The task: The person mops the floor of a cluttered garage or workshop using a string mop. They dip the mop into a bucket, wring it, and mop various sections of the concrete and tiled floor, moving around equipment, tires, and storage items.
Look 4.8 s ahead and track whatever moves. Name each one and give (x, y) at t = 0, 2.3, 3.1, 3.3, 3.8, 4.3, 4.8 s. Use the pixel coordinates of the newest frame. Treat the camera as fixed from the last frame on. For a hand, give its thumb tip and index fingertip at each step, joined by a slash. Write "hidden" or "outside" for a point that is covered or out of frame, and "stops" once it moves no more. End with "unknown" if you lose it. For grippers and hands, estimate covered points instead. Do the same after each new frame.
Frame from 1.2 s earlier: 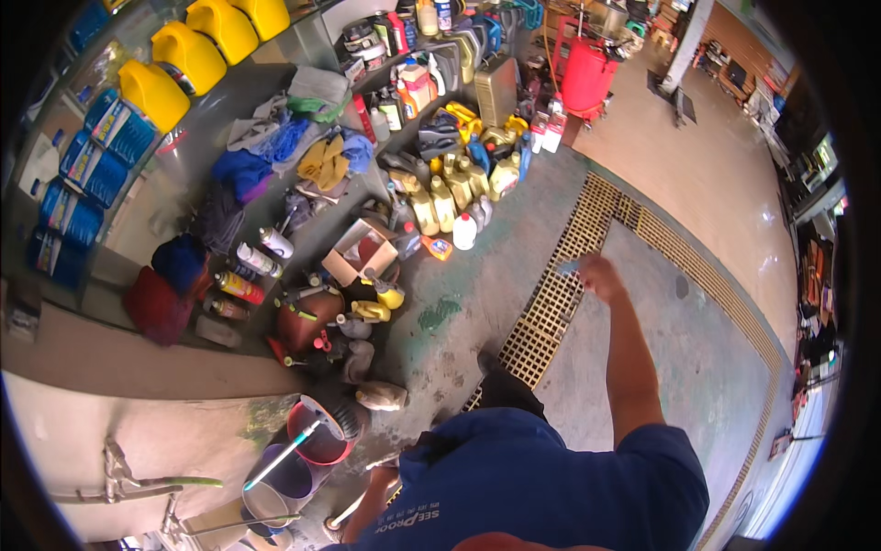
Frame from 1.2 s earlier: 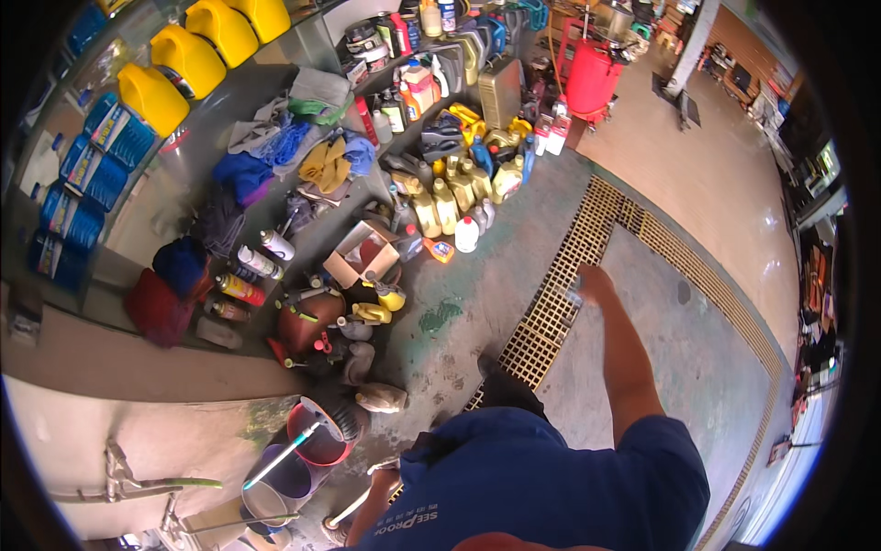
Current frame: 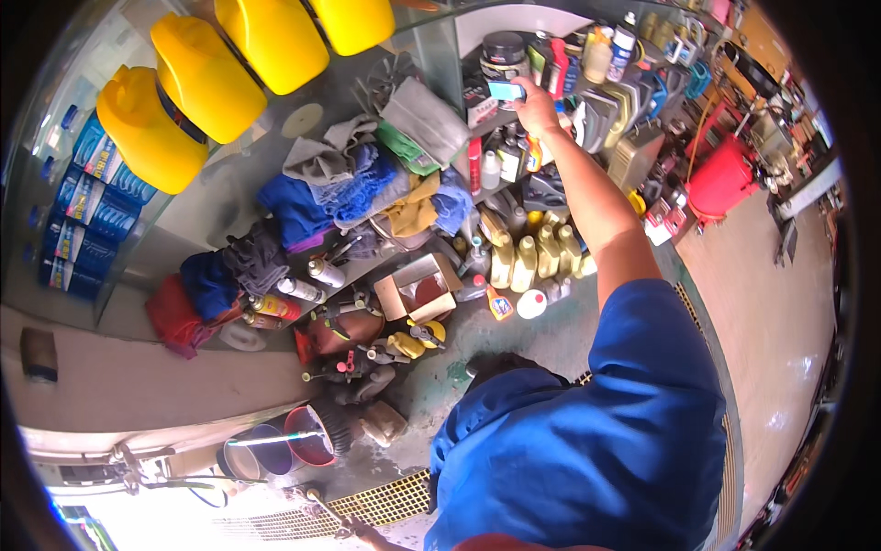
string mop with wooden handle: (335, 515) (307, 506) (272, 539) (282, 536) (286, 526) (300, 539) outside
left hand: (351, 511)/(338, 513) outside outside outside outside (169, 499)/(161, 490) (161, 470)/(160, 464)
right hand: (517, 99)/(515, 81) (323, 492)/(324, 490) (296, 545)/(300, 542) (309, 546)/(313, 540) (312, 537)/(314, 537) outside outside

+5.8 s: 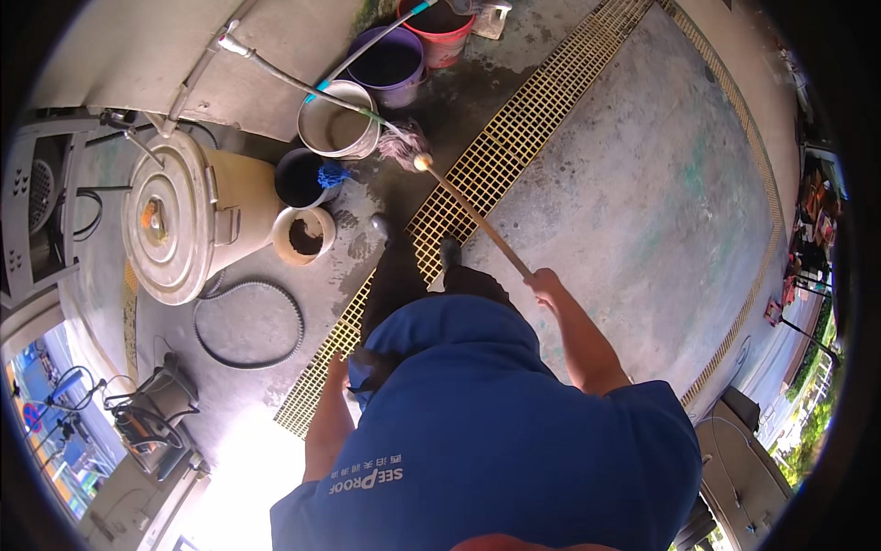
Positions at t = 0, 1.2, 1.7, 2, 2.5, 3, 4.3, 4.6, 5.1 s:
string mop with wooden handle: (485, 226) (482, 228) (483, 232) (499, 244) (475, 219) (471, 210) (472, 213) (481, 231) (478, 218)
left hand: (348, 349)/(343, 343) (349, 311)/(345, 302) (341, 319)/(337, 312) (340, 304)/(341, 298) (346, 331)/(342, 324) (346, 315)/(341, 308) (354, 333)/(352, 327) (355, 326)/(352, 317) (356, 333)/(355, 324)
right hand: (523, 278)/(529, 285) (517, 293)/(521, 306) (501, 276)/(501, 292) (507, 277)/(511, 293) (513, 282)/(517, 297) (497, 265)/(502, 279) (515, 276)/(519, 293) (506, 265)/(515, 280) (517, 267)/(523, 283)

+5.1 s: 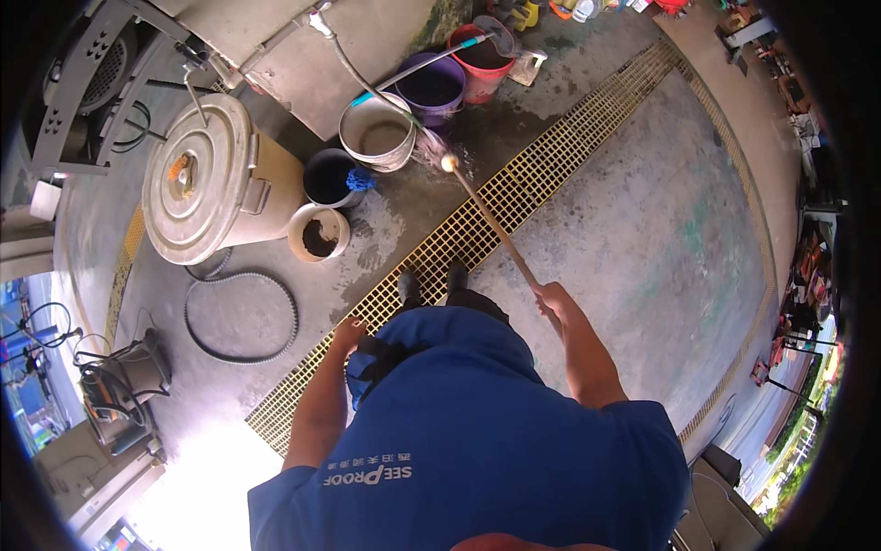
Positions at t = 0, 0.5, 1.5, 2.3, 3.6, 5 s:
string mop with wooden handle: (500, 231) (503, 226) (495, 225) (508, 234) (479, 215) (488, 228)
left hand: (362, 328)/(362, 320) (364, 326)/(358, 318) (355, 317)/(350, 310) (366, 327)/(359, 323) (354, 64)/(360, 78) (364, 225)/(359, 230)
right hand: (530, 281)/(534, 297) (536, 289)/(538, 308) (519, 270)/(522, 286) (533, 289)/(534, 306) (493, 265)/(497, 284) (529, 280)/(538, 288)

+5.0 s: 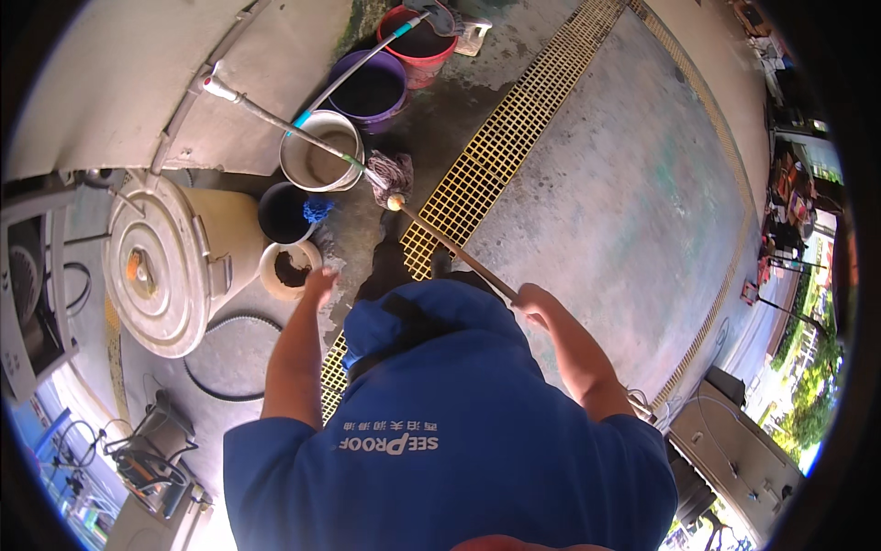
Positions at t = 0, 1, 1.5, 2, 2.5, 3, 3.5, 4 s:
left hand: (334, 273)/(330, 276) (337, 314)/(334, 310) (350, 349)/(348, 347) (357, 358)/(357, 350) (360, 363)/(359, 361) (362, 360)/(361, 359) (358, 366)/(358, 362) (355, 359)/(354, 356)
right hand: (511, 302)/(521, 309) (505, 306)/(513, 319) (505, 299)/(515, 315) (512, 297)/(522, 311) (525, 304)/(532, 319) (531, 305)/(539, 320) (526, 319)/(533, 334) (527, 320)/(534, 334)

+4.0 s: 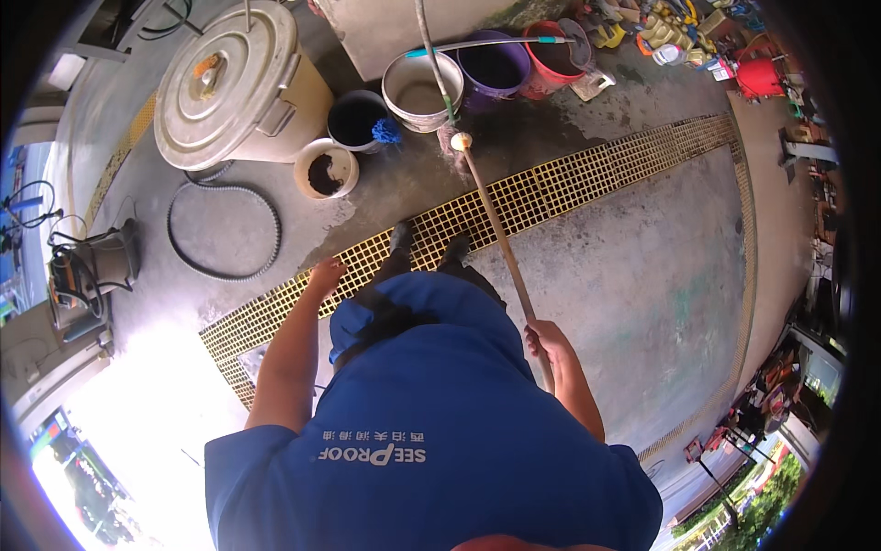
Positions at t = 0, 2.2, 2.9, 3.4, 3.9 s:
string mop with wooden handle: (502, 241) (485, 67) (523, 38) (531, 16) (529, 164)
left hand: (347, 267)/(345, 266) (319, 255)/(316, 252) (356, 236)/(351, 232) (355, 223)/(355, 221) (370, 47)/(364, 42)
right hand: (529, 319)/(529, 336) outside/(571, 9) outside outside (525, 151)/(523, 156)

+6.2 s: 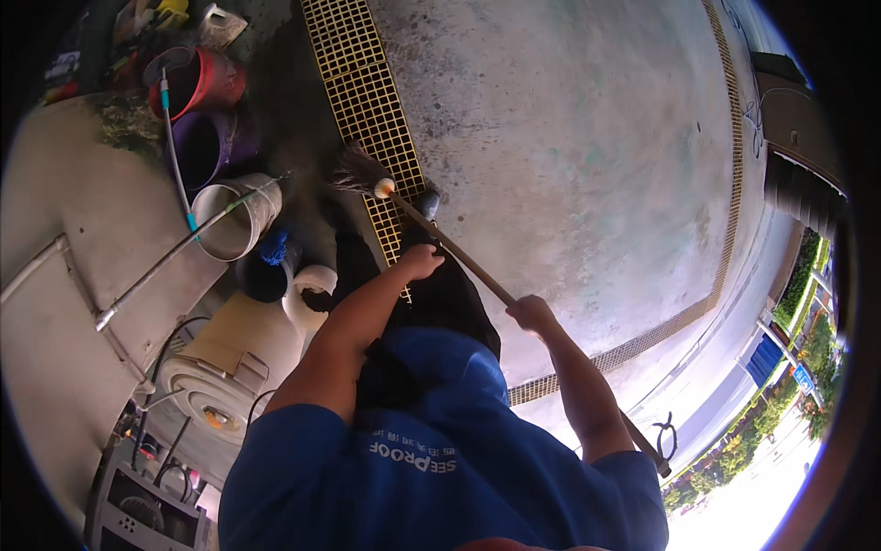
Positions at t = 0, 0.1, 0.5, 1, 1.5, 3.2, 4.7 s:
string mop with wooden handle: (479, 273) (485, 267) (486, 263) (444, 273) (436, 279) (433, 251) (430, 236)
left hand: (436, 254)/(426, 247) (409, 239)/(399, 229) (362, 226)/(355, 220) (439, 252)/(445, 266) (432, 260)/(434, 261) (437, 242)/(434, 243) (436, 232)/(429, 242)
right hand: (506, 309)/(517, 312) (512, 303)/(522, 303) (518, 299)/(528, 315) (468, 341)/(476, 349) (447, 323)/(447, 336) (437, 310)/(438, 319) (448, 328)/(452, 332)

